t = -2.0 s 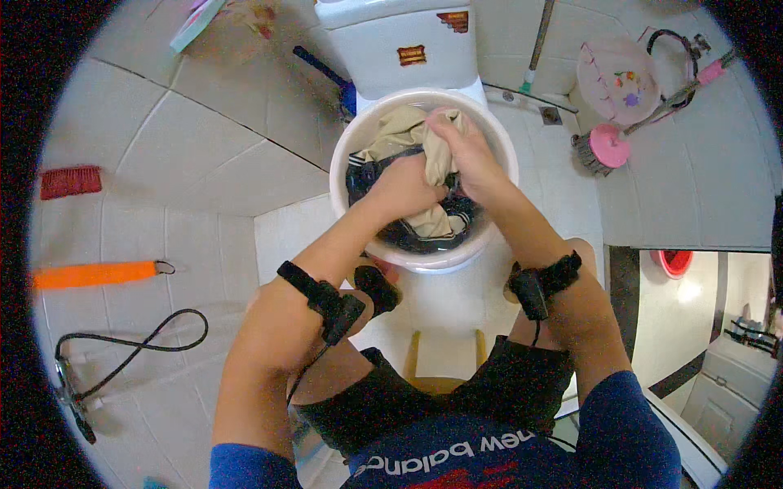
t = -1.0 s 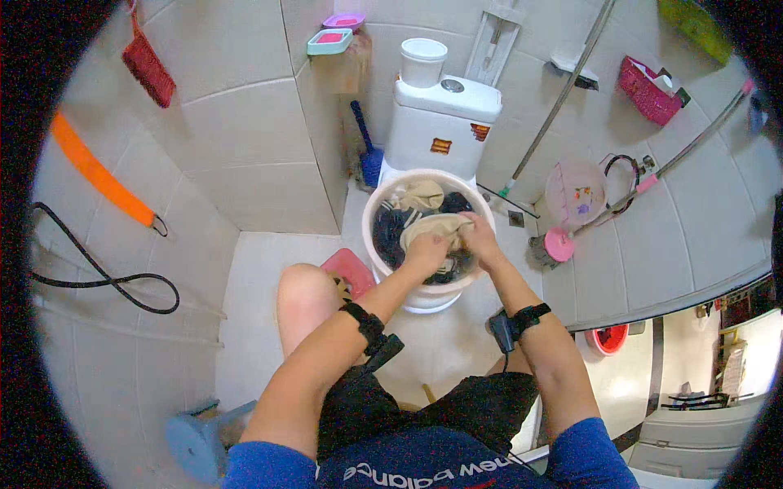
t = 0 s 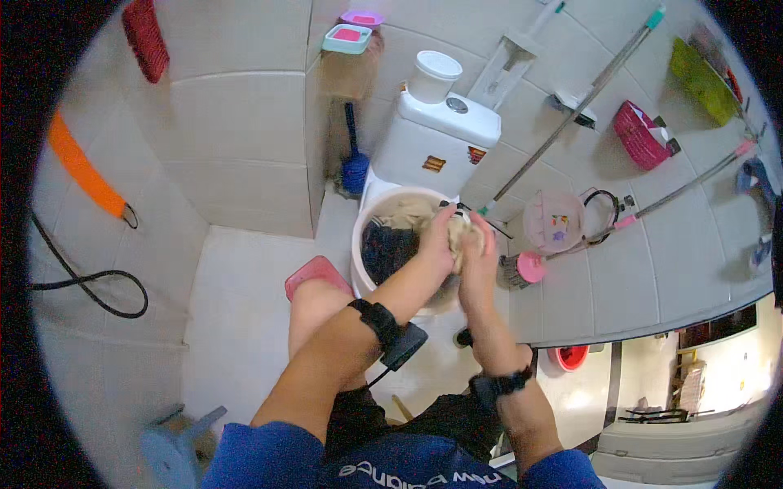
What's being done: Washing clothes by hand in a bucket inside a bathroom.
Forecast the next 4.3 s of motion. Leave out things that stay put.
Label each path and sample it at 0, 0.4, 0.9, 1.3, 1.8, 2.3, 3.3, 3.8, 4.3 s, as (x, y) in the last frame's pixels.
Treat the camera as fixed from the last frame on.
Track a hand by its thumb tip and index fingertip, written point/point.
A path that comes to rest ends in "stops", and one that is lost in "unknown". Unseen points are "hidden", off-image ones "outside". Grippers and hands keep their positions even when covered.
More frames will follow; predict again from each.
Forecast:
beige and navy garment with white stripes: (428, 230) (403, 235) (428, 235) (451, 224) (445, 229) (445, 221) (425, 235) (439, 241) (442, 241)
left hand: (452, 202)/(465, 211) (429, 215)/(445, 212) (458, 209)/(475, 216) (426, 203)/(446, 201) (453, 228)/(452, 206) (448, 218)/(467, 213) (456, 216)/(469, 223) (475, 226)/(491, 224) (476, 226)/(490, 224)
right hand: (466, 233)/(473, 220) (444, 226)/(448, 210) (477, 244)/(480, 220) (512, 227)/(518, 189) (488, 230)/(478, 228) (485, 208)/(484, 172) (458, 258)/(466, 234) (482, 223)/(482, 215) (492, 218)/(491, 216)

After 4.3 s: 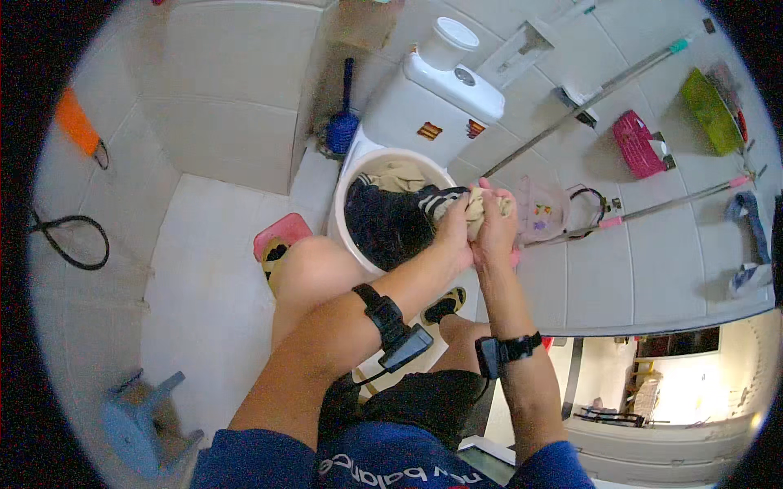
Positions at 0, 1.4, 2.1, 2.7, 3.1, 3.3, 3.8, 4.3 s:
beige and navy garment with white stripes: (436, 208) (417, 203) (414, 202) (407, 202) (403, 204) (414, 205) (449, 206) (472, 208)
left hand: (474, 197)/(488, 198) (457, 185)/(474, 192) (456, 193)/(467, 195) (452, 178)/(469, 184) (449, 192)/(464, 190) (463, 185)/(477, 193) (452, 185)/(462, 191) (443, 173)/(481, 192)
right hand: (493, 191)/(490, 190) (464, 209)/(467, 189) (457, 206)/(462, 189) (463, 202)/(462, 184) (459, 203)/(459, 189) (475, 195)/(474, 185) (540, 166)/(522, 168) (598, 128)/(583, 127)

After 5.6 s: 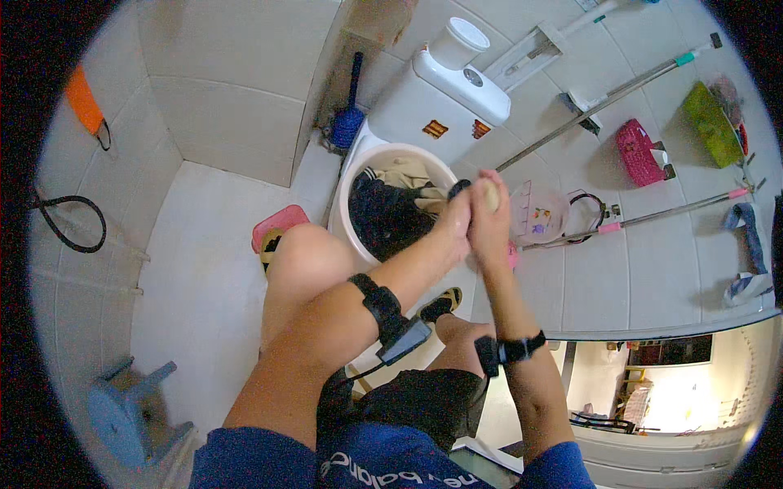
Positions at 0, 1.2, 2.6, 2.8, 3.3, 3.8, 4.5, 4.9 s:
beige and navy garment with white stripes: (423, 198) (398, 197) (397, 193) (402, 191) (436, 179) (466, 162) (439, 196) (423, 205)
left hand: (467, 185)/(483, 188) (433, 174)/(435, 183) (429, 189)/(446, 198) (437, 188)/(456, 201) (435, 176)/(468, 223) (433, 170)/(470, 216) (443, 158)/(456, 166) (463, 190)/(471, 197)
right hand: (483, 187)/(485, 175) (462, 165)/(450, 180) (436, 193)/(442, 186) (440, 202)/(443, 188) (509, 149)/(507, 140) (566, 111)/(562, 101) (500, 201)/(492, 190) (477, 180)/(475, 172)

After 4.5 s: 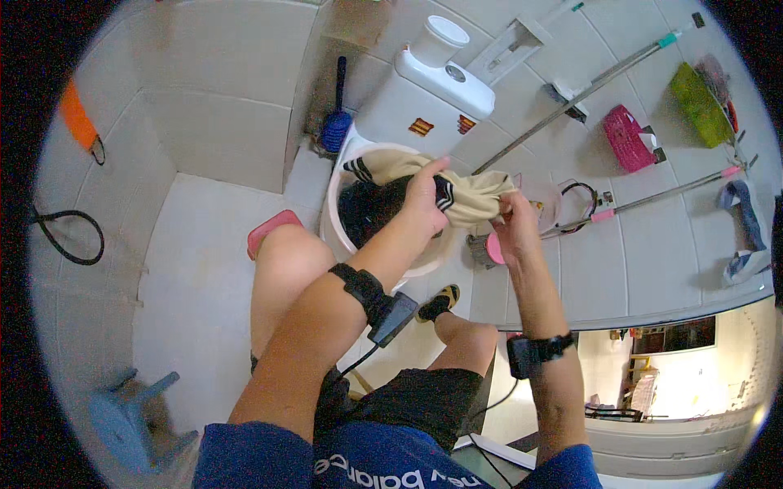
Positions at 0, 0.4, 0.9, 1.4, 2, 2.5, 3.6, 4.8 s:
beige and navy garment with white stripes: (438, 193) (424, 203) (405, 200) (407, 197) (391, 205) (402, 201) (402, 195) (407, 193)
left hand: (441, 156)/(454, 164) (462, 186)/(470, 194) (444, 179)/(450, 189) (442, 197)/(437, 209) (413, 232)/(384, 227) (407, 196)/(406, 198) (408, 163)/(410, 165) (406, 181)/(406, 185)
right hand: (498, 196)/(490, 186) (475, 177)/(474, 170) (446, 214)/(454, 199) (453, 228)/(470, 201) (414, 256)/(421, 228) (406, 241)/(424, 207) (414, 205)/(408, 194) (460, 185)/(441, 182)

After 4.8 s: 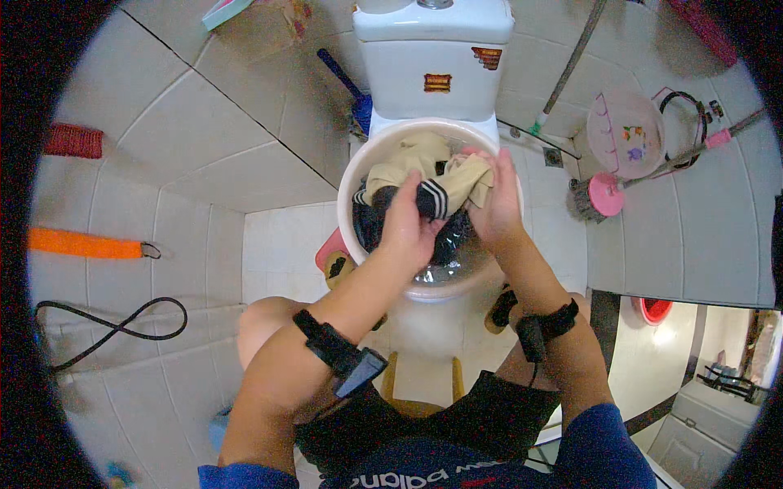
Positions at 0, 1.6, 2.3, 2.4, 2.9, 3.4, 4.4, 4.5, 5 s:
beige and navy garment with white stripes: (426, 186) (427, 184) (436, 202) (437, 195) (433, 187) (432, 185) (431, 190) (432, 193) (445, 193)
left hand: (417, 173)/(428, 172) (448, 176)/(456, 184) (427, 177)/(431, 177) (414, 158)/(429, 161) (425, 157)/(438, 156) (439, 177)/(458, 172) (420, 175)/(429, 165) (414, 176)/(425, 160) (396, 148)/(449, 154)
right hand: (496, 149)/(469, 154) (453, 214)/(456, 182) (464, 220)/(470, 181) (461, 206)/(468, 170) (445, 195)/(450, 163) (447, 168)/(460, 155) (480, 153)/(451, 147) (468, 186)/(456, 157) (468, 207)/(459, 164)

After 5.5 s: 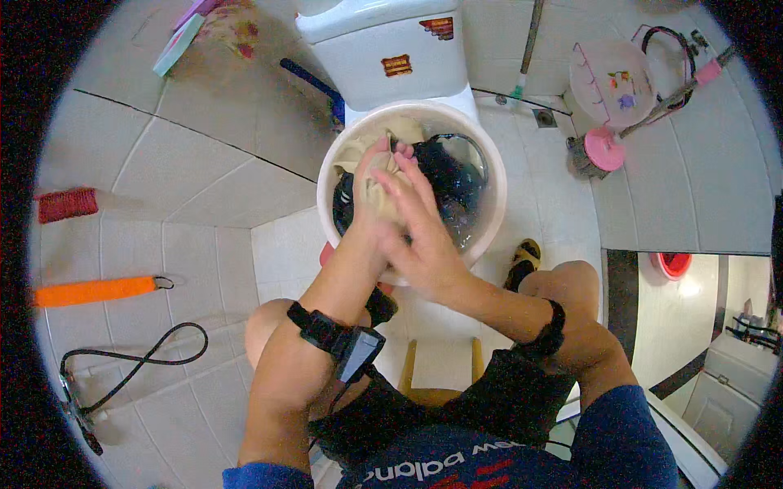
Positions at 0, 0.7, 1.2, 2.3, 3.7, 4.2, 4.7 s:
beige and navy garment with white stripes: (388, 178) (407, 173) (407, 170) (399, 166) (408, 180) stops
left hand: (372, 163)/(396, 148) (398, 161)/(415, 147) (411, 167)/(429, 159) (395, 168)/(406, 154) (422, 189)/(406, 205) (429, 191)/(412, 199) (402, 165)/(409, 167)
right hand: (388, 222)/(382, 175) (397, 198)/(393, 165) (417, 180)/(421, 144) (404, 191)/(404, 149) (450, 211)/(442, 178) (449, 201)/(446, 184) (430, 187)/(427, 164)

